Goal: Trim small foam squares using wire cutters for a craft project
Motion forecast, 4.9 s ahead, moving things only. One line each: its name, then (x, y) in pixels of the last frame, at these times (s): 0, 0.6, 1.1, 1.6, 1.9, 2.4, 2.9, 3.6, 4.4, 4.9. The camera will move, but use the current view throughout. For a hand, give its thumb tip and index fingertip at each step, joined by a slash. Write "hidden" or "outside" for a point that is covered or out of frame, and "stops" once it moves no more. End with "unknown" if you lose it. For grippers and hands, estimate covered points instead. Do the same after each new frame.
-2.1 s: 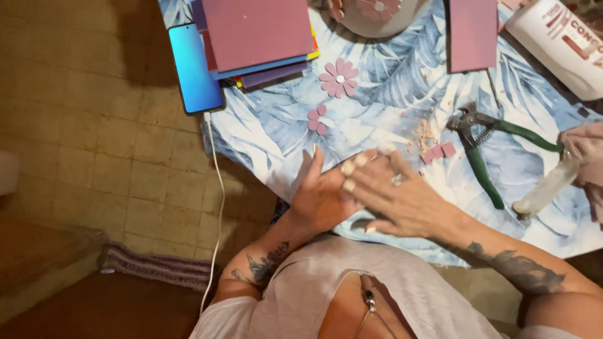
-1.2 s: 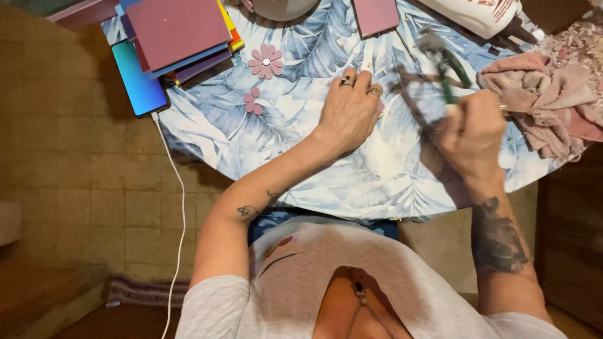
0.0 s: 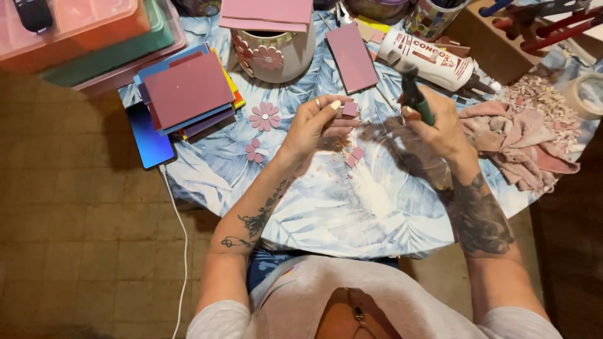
green-handled cutters: (415, 95) (378, 126) (375, 126) (375, 129) (373, 128) (373, 126) (376, 126) (378, 127) stops
small pink foam piece: (350, 109) (341, 111) (341, 114) (339, 118) (338, 113) (339, 114) (340, 116) (342, 118) stops
left hand: (337, 106)/(352, 99) (337, 112)/(338, 95) (338, 115)/(338, 104) (338, 117)/(337, 107) (335, 115)/(334, 105) (341, 117)/(337, 107) (337, 117)/(337, 109) (338, 120)/(340, 112) (338, 123)/(343, 112) (336, 124)/(345, 118)
right hand: (402, 114)/(403, 106) (393, 138)/(394, 119) (386, 137)/(389, 120) (389, 138)/(394, 133) (387, 143)/(384, 123) (387, 139)/(384, 121) (393, 140)/(386, 118) (392, 140)/(390, 119) (391, 139)/(388, 120) (392, 138)/(399, 132)

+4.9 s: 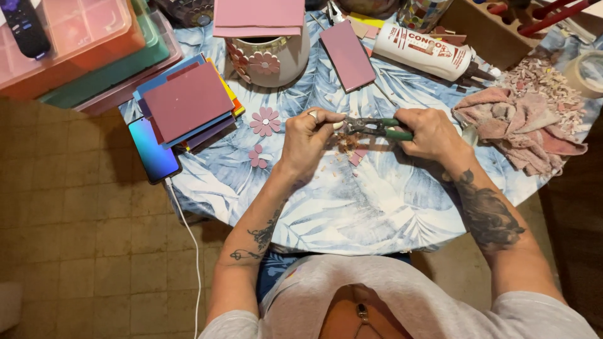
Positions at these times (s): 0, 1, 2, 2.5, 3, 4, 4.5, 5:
right hand: (394, 134)/(400, 127) (390, 131)/(388, 122) (388, 136)/(388, 124) (389, 135)/(386, 116) (391, 136)/(389, 123) (388, 136)/(386, 120) stops

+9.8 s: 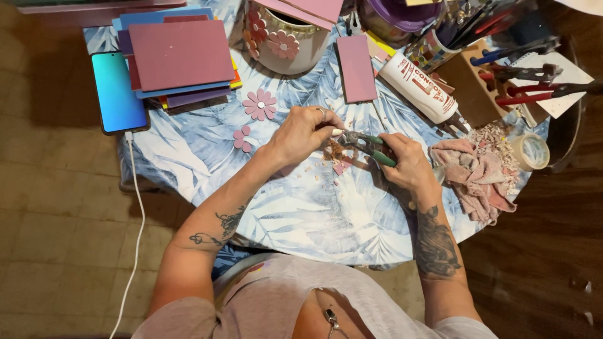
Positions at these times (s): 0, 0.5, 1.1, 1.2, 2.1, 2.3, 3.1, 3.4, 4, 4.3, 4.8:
small pink foam piece: (342, 131) (348, 128) (347, 133) (347, 133) (354, 137) (353, 136) (352, 135) (356, 136) (353, 138) (353, 138) (350, 130)
left hand: (334, 131)/(341, 130) (343, 122)/(342, 133) (344, 130)/(343, 138) (343, 129)/(342, 138) (348, 133)/(347, 142) (349, 133)/(347, 143) (349, 135)/(347, 145) (352, 135)/(349, 145) (349, 137)/(344, 146) (348, 136)/(344, 146) (344, 126)/(342, 141)
right hand: (377, 159)/(377, 138) (379, 158)/(380, 144) (379, 155)/(381, 150) (380, 155)/(382, 151) (380, 158)/(380, 148) (381, 158)/(381, 151) (378, 158)/(382, 148) (381, 162)/(382, 144) (379, 161)/(380, 152) (379, 159)/(383, 158) (374, 168)/(374, 144)

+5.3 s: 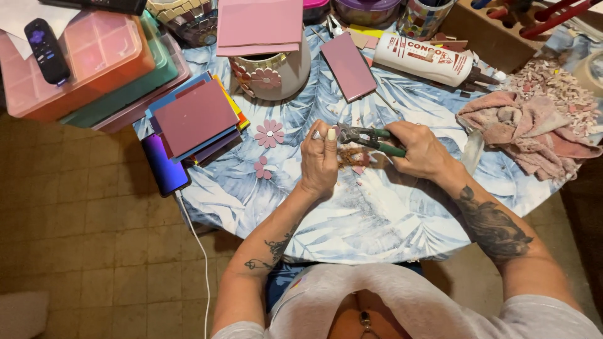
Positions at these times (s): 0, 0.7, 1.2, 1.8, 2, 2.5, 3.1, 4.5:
green-handled cutters: (371, 138) (371, 140) (373, 139) (375, 140) (375, 140) (375, 141) (378, 136) (409, 114)
left hand: (328, 131)/(333, 144) (328, 132)/(334, 144) (332, 132)/(334, 144) (334, 133)/(334, 147) (334, 133)/(334, 147) (333, 132)/(335, 146) (332, 131)/(337, 145) (333, 131)/(342, 114)
right hand: (385, 147)/(383, 135) (384, 147)/(386, 140) (384, 146)/(382, 132) (388, 144)/(385, 135) (386, 145)/(384, 133) (386, 146)/(384, 133) (390, 141)/(390, 134) (412, 138)/(428, 109)

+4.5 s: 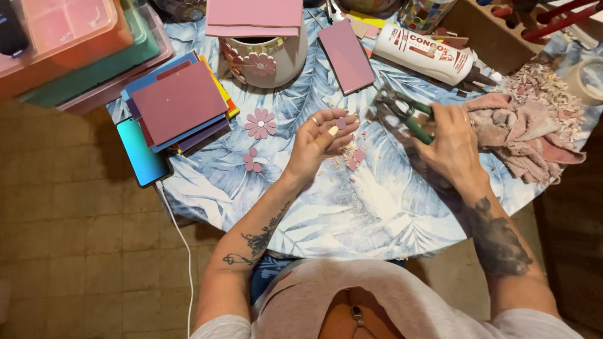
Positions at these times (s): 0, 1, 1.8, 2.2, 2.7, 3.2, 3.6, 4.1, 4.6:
green-handled cutters: (406, 112) (420, 125) stops
small pink foam piece: (337, 126) (307, 163) (258, 153) (238, 149) (233, 143) stops
left hand: (333, 128)/(343, 111) (307, 176)/(314, 151) (218, 184)/(219, 165) (216, 183)/(220, 167) (216, 181)/(224, 168) stops
right hand: (411, 139)/(429, 110) (323, 171)/(329, 152) (255, 160)/(259, 151) (254, 157)/(255, 150) (251, 148)/(249, 142) (252, 147)/(252, 140) (249, 147)/(249, 139) stops

